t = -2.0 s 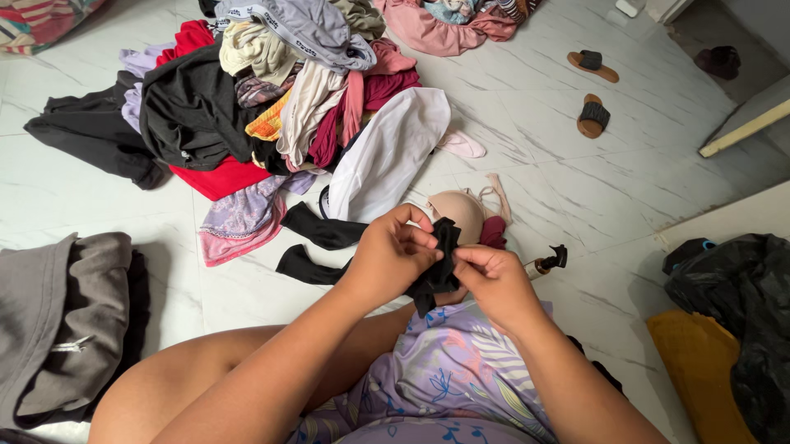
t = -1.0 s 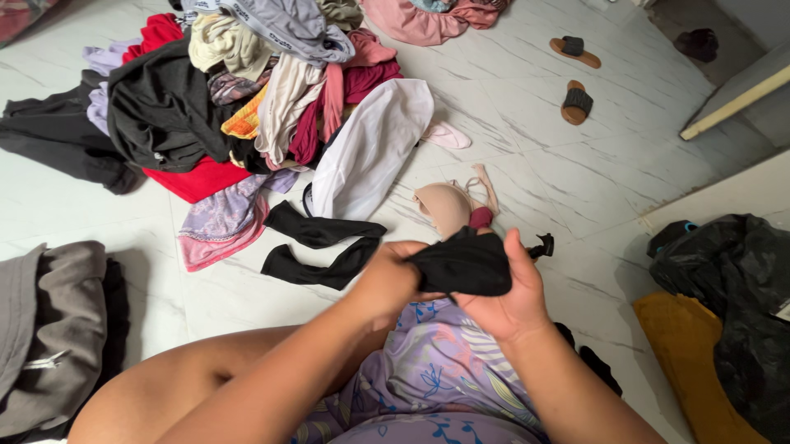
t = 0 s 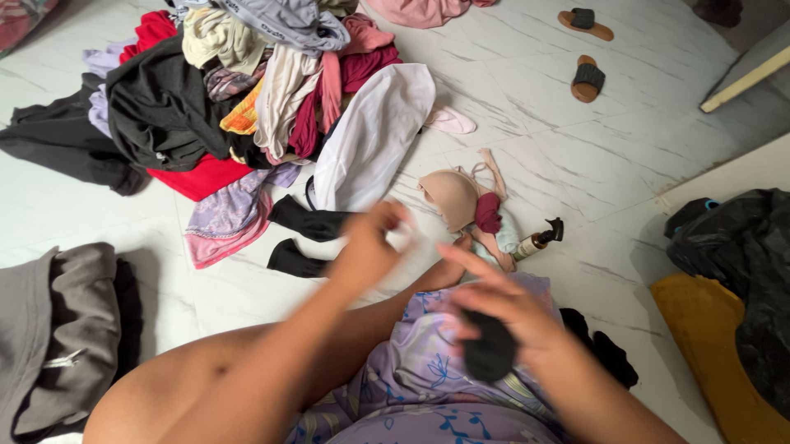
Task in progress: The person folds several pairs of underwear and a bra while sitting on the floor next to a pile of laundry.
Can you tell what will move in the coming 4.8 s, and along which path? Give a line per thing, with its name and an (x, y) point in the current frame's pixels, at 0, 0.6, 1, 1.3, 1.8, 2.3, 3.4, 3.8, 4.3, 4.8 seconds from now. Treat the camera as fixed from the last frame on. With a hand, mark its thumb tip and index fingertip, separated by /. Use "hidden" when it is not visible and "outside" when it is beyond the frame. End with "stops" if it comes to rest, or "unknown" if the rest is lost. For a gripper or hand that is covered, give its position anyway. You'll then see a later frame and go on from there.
pair of black socks: (488, 347) (575, 334) stops
pair of black socks: (306, 238) (342, 246) (380, 254) (392, 275) (371, 260) (394, 234) (389, 251) (389, 250) (380, 243) (388, 266)
left hand: (411, 237)/(400, 224) (315, 267)/(318, 259) (389, 235)/(380, 243) (386, 236)/(399, 241) (373, 236)/(389, 240) (373, 262)/(360, 245) (389, 304)/(408, 215) (390, 309)/(411, 213) (407, 289)/(419, 221) (361, 236)/(343, 235)
right hand: (468, 300)/(445, 261) (587, 283)/(606, 280) (499, 288)/(500, 273) (420, 296)/(423, 249) (383, 328)/(371, 284) (485, 203)/(470, 205) (440, 240)/(438, 229) (440, 241)/(436, 230) (437, 247)/(440, 233) (440, 250)/(436, 240)

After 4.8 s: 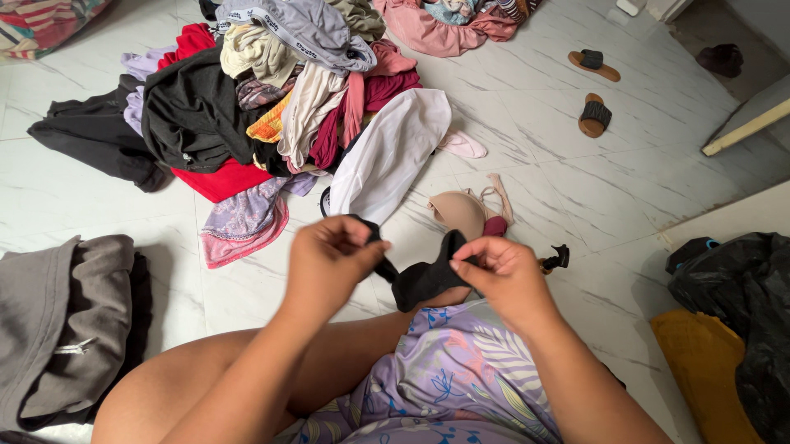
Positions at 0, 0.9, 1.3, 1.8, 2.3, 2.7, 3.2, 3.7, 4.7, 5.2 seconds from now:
pair of black socks: (417, 276) (421, 279) (418, 284) (422, 295) (447, 324) (453, 307) (470, 336) (618, 337) (670, 373) (670, 373)
white garment with light blue trim: (389, 158) (389, 158) (389, 158) (389, 158) (389, 158) (389, 158) (389, 158) (389, 158) (553, 209) (577, 236)
left hand: (383, 247)/(366, 245) (424, 292)/(411, 289) (417, 275)/(400, 278) (385, 269)/(378, 261) (429, 295)/(447, 277) (410, 283)/(421, 274) (454, 304)/(450, 277) (385, 182)/(379, 166) (597, 149)/(571, 141) (762, 242)/outside
right hand: (457, 266)/(453, 256) (428, 290)/(415, 279) (425, 289)/(420, 295) (466, 273)/(434, 270) (490, 288)/(460, 287) (486, 263)/(460, 269) (474, 327)/(449, 290) (597, 332)/(620, 325) outside/(787, 148) (774, 201)/outside

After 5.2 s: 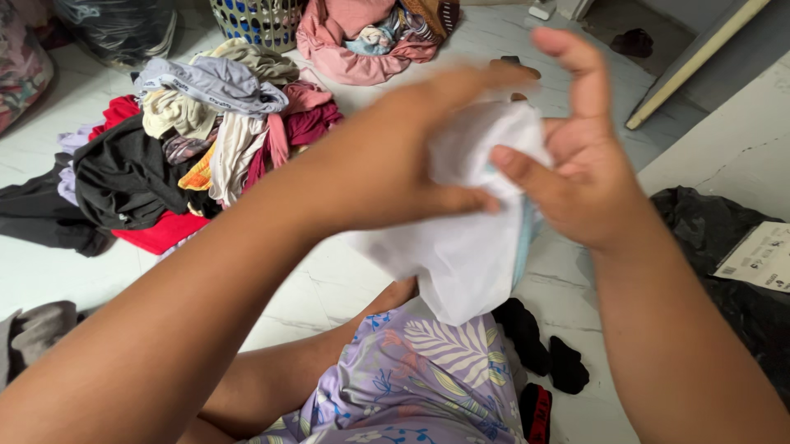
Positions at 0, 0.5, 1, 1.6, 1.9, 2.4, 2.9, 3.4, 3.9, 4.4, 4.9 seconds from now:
white garment with light blue trim: (467, 222) (385, 173) (434, 259) (438, 347) (481, 365) (473, 363) (464, 330) hidden hidden hidden hidden
navy briefs with white waistband: (266, 240) (266, 240) (266, 240) (266, 240) (266, 240) (266, 240) (266, 240) (266, 240) (302, 178) (382, 274) (409, 305)
left hand: (476, 185)/(490, 90) (265, 2)/outside (269, 186)/(260, 178) (394, 327)/(421, 298) (452, 348)/(446, 282) (419, 322)/(397, 296) (439, 312)/(454, 286) (321, 263)/(318, 254) (311, 226)/(305, 211) (393, 217)/(413, 201) (253, 261)/(239, 269)
right hand: (497, 155)/(549, 37) (527, 219)/(521, 204) (609, 280)/(589, 266) (409, 369)/(421, 310) (559, 307)/(541, 302) (508, 354)/(499, 333) (481, 313)/(494, 257) (518, 332)/(519, 308) (519, 337)/(525, 327) (400, 209)/(380, 196) (651, 307)/(639, 299)

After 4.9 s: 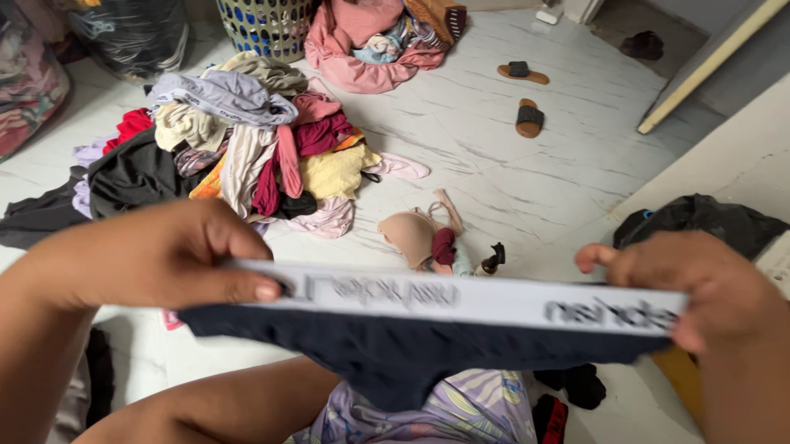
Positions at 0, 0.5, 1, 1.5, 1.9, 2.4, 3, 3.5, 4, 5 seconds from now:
navy briefs with white waistband: (426, 335) (605, 381) (541, 315) (491, 342) (486, 339) (529, 356) (503, 356) (479, 356) (507, 374) (523, 352)
left hand: (272, 295)/(258, 301) (347, 383)/(319, 363) (314, 334)/(338, 324) (354, 356)/(360, 336) (403, 380)/(425, 351) (399, 299)/(413, 299) (484, 423)/(504, 397) (383, 332)/(384, 322) (476, 339)/(496, 318) (473, 370)/(473, 341)
right hand: (673, 339)/(659, 328) (743, 365)/(729, 349) (681, 421)/(671, 399) (579, 382)/(578, 357) (537, 407)/(520, 363) (649, 331)/(632, 313) (545, 317)/(546, 297) (477, 375)/(463, 340) (507, 361)/(512, 353) (509, 379)/(502, 372)

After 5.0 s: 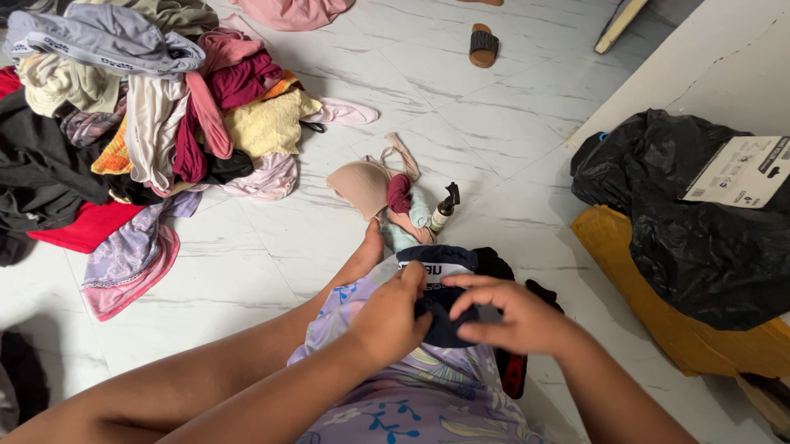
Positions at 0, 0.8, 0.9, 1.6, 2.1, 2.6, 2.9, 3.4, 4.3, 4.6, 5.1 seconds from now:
navy briefs with white waistband: (442, 296) (439, 282) (437, 281) (439, 270) (436, 265) (401, 212) (397, 202) (412, 223) (376, 242) (380, 260) (408, 252)
left hand: (428, 317)/(425, 289) (428, 308)/(420, 312) (428, 303)/(419, 306) (428, 274)/(418, 276) (445, 286)/(438, 271) (396, 211)/(399, 205) (394, 223)/(399, 208) (405, 240)/(405, 225) (332, 213)/(352, 207) (360, 226)/(371, 231) (368, 237)/(389, 235)
right hand: (462, 320)/(456, 314) (450, 326)/(455, 311) (449, 312)/(455, 306) (453, 292)/(457, 271) (455, 277)/(451, 253) (430, 276)/(460, 214) (407, 248)/(430, 195) (457, 214)/(448, 198) (385, 282)/(442, 216) (456, 234)/(455, 207) (465, 241)/(432, 216)

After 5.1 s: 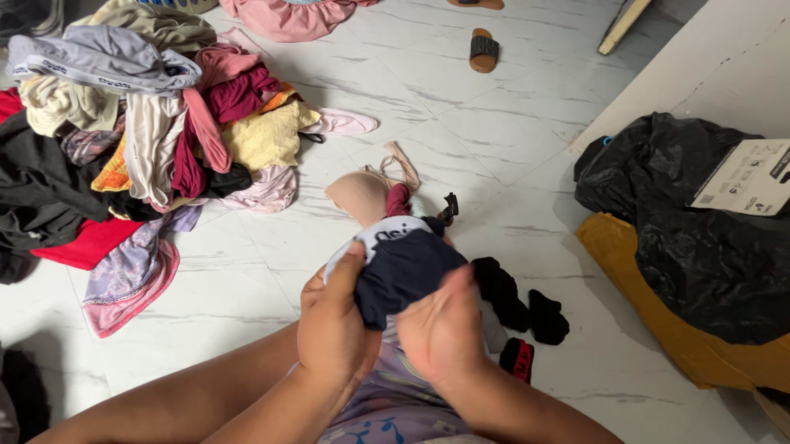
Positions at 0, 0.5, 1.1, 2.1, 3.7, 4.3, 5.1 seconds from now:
navy briefs with white waistband: (401, 268) (399, 296) (410, 280) (459, 288) hidden hidden hidden
light lavender-gray briefs: (105, 59) (105, 59) (105, 59) (105, 59) (27, 39) (197, 221) (77, 415)
left hand: (360, 253)/(382, 250) (357, 243)/(382, 259) (367, 252)/(373, 278) (408, 287)/(423, 302) (82, 88)/(76, 81) (247, 259)/(260, 193) (193, 229)/(209, 229)
right hand: (458, 257)/(425, 230) (450, 257)/(391, 253) (469, 255)/(411, 232) (530, 249)/(469, 222) (492, 290)/(503, 270) (322, 261)/(327, 219) (380, 283)/(371, 272)

